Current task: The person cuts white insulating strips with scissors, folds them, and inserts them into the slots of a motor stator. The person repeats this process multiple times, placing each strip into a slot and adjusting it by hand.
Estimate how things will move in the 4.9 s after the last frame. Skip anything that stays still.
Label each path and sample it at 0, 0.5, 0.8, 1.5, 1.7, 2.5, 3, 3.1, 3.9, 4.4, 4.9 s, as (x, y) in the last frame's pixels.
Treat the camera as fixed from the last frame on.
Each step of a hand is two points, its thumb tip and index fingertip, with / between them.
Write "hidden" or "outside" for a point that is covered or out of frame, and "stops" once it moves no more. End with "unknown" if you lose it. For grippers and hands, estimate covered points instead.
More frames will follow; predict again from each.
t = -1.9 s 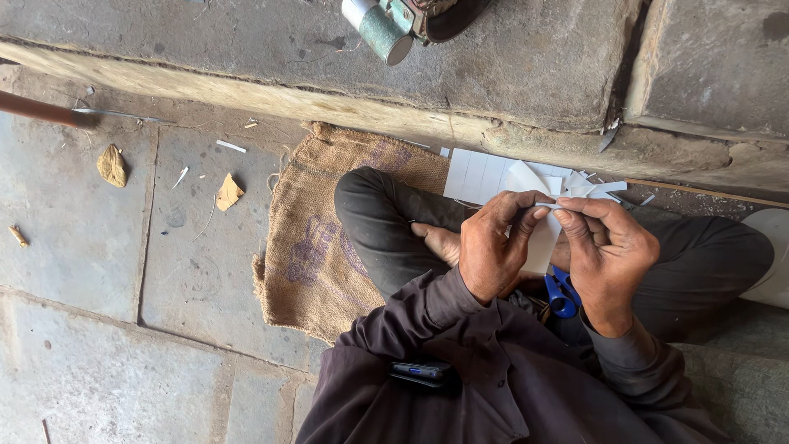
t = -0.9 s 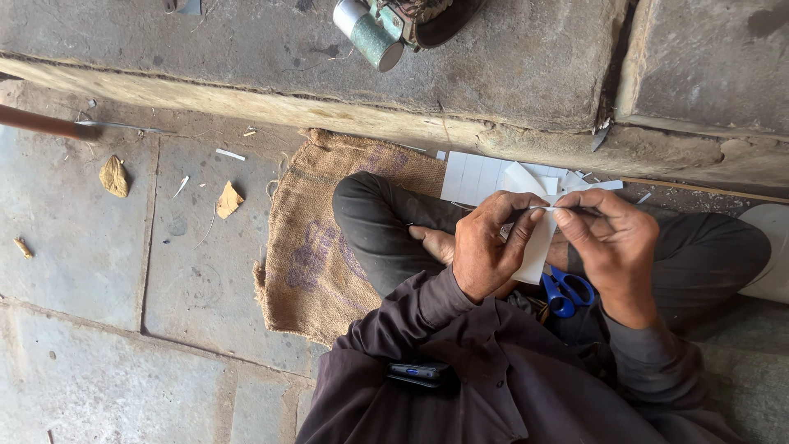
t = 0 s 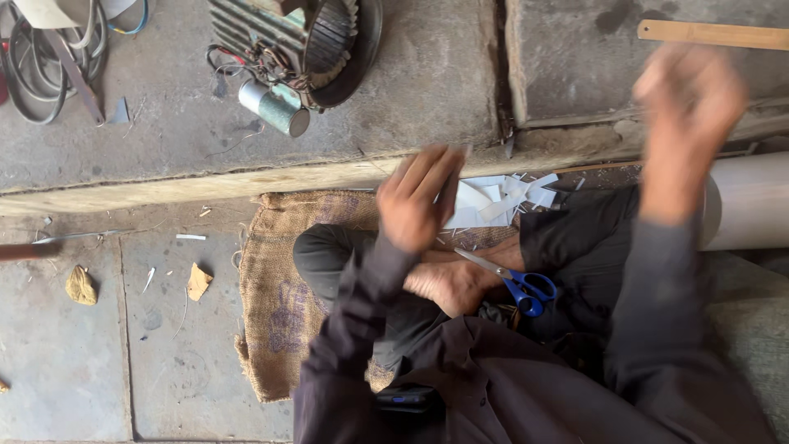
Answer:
white insulating strip: (461, 160) (521, 76) (544, 81) (543, 87) (544, 89) (549, 76) (549, 84) (549, 84) (554, 73) (544, 69) (538, 116)
long metal ruler: (718, 35) (776, 40) (763, 48) (723, 37) (717, 35) (737, 31) (711, 22) (711, 22) (736, 35) (758, 39) (758, 39)
left hand: (452, 169)/(454, 154) (566, 93)/(577, 69) (586, 126)/(576, 82) (601, 140)/(580, 85) (601, 144)/(581, 87) (581, 133)/(573, 82) (589, 148)/(576, 89) (589, 148)/(576, 89) (591, 135)/(577, 76) (581, 99)/(576, 58) (516, 103)/(517, 89)
right hand: (648, 79)/(651, 78) (624, 49)/(639, 32) (618, 63)/(634, 41) (583, 77)/(593, 71) (586, 77)/(594, 72) (588, 71)/(593, 62) (590, 93)/(594, 83) (590, 96)/(594, 84) (589, 82)/(600, 79) (572, 72)/(591, 54) (548, 153)/(582, 121)

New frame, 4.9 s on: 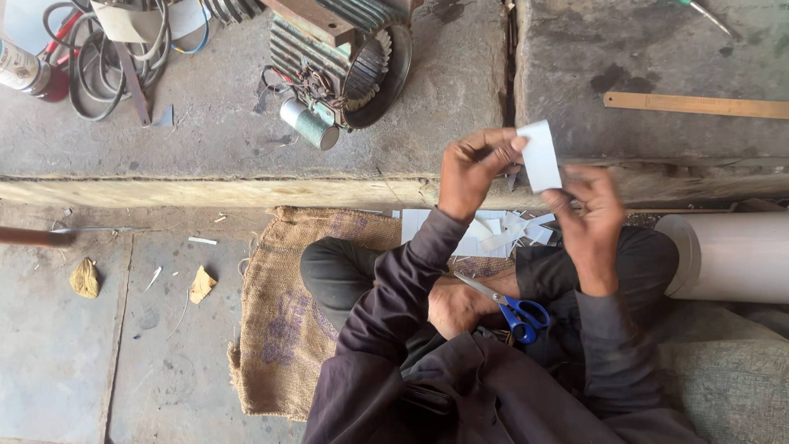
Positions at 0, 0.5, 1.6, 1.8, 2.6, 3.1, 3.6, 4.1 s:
white insulating strip: (539, 157) (555, 179) (590, 145) (602, 141) (576, 134) (577, 141) (578, 137) (580, 129)
long metal ruler: (700, 105) (700, 105) (744, 110) (653, 79) (753, 99) (737, 96) (745, 98) (756, 100)
left hand: (520, 144)/(522, 133) (544, 188)/(546, 170) (593, 138)/(584, 128) (605, 137)/(596, 125) (619, 180)/(609, 134) (622, 189)/(610, 141) (619, 186)/(609, 137) (610, 176)/(600, 128)
right hand: (546, 189)/(576, 164) (562, 172)/(572, 169) (605, 126)/(615, 104) (639, 91)/(646, 81) (612, 136)/(614, 127) (614, 136)/(615, 131) (612, 128)/(613, 122) (612, 126)/(614, 119)

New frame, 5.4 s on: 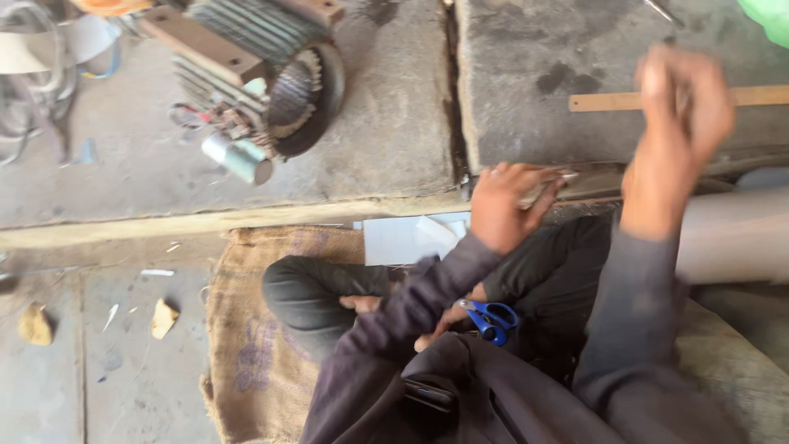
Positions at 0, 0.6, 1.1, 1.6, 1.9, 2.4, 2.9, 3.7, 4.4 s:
white insulating strip: (552, 180) (455, 227) (431, 284) (396, 246) (377, 184) (363, 112) (365, 115) (355, 119) hidden
left hand: (555, 193)/(555, 176) (449, 246)/(445, 213) (416, 264)/(422, 243) (384, 248)/(382, 234) (359, 226)/(351, 202) (363, 222)/(365, 219) (365, 222)/(369, 219) (369, 222)/(372, 219) (371, 227)/(373, 224)
right hand: (636, 78)/(640, 74) (462, 239)/(467, 230) (408, 338)/(395, 263) (380, 253)/(386, 235) (363, 187)/(366, 176) (349, 109)/(344, 106) (356, 111)/(348, 93) (345, 125)/(350, 94) (411, 143)/(421, 141)

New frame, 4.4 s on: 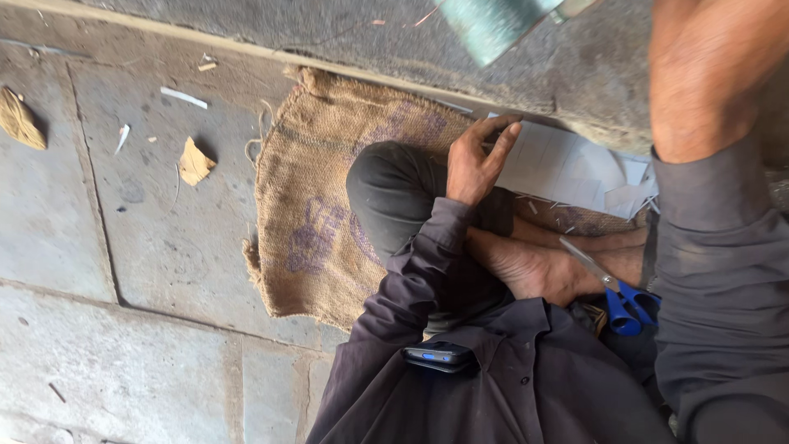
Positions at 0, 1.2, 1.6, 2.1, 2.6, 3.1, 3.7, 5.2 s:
left hand: (519, 126)/(514, 115) (533, 136)/(530, 124) (535, 133)/(531, 120) (531, 132)/(528, 120) (509, 134)/(489, 137) (516, 138)/(504, 137) (527, 137)/(523, 124) (529, 137)/(526, 124)

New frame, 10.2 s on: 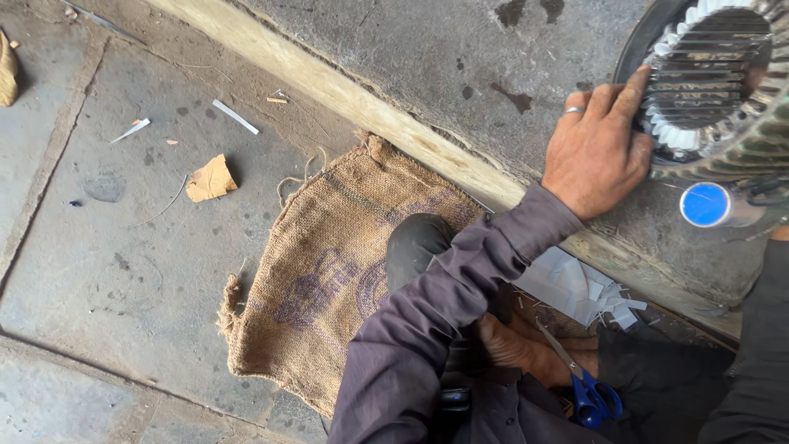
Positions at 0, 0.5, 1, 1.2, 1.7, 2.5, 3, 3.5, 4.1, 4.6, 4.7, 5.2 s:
green motor stator with capacitor: (727, 86) (773, 109) outside stops
left hand: (640, 137)/(638, 67) (618, 139)/(579, 66) (570, 290)/(555, 293) (593, 353)/(590, 376) (558, 373)/(560, 386) (463, 318)/(477, 337) (457, 302)/(465, 306) (465, 295)/(460, 293) (458, 301)/(454, 298) (459, 300)/(460, 299) (468, 300)/(468, 299) (486, 304)/(483, 302)
right hand: (752, 106)/(782, 80) (686, 152)/(732, 130) (642, 339)/(621, 330) (669, 337)/(641, 335) (636, 339)/(603, 338) (665, 357)/(636, 349) (645, 342)/(645, 332) (650, 341)/(650, 329) (562, 301)/(577, 284) (550, 285)/(542, 269) (552, 282)/(542, 267) (551, 281)/(550, 278)

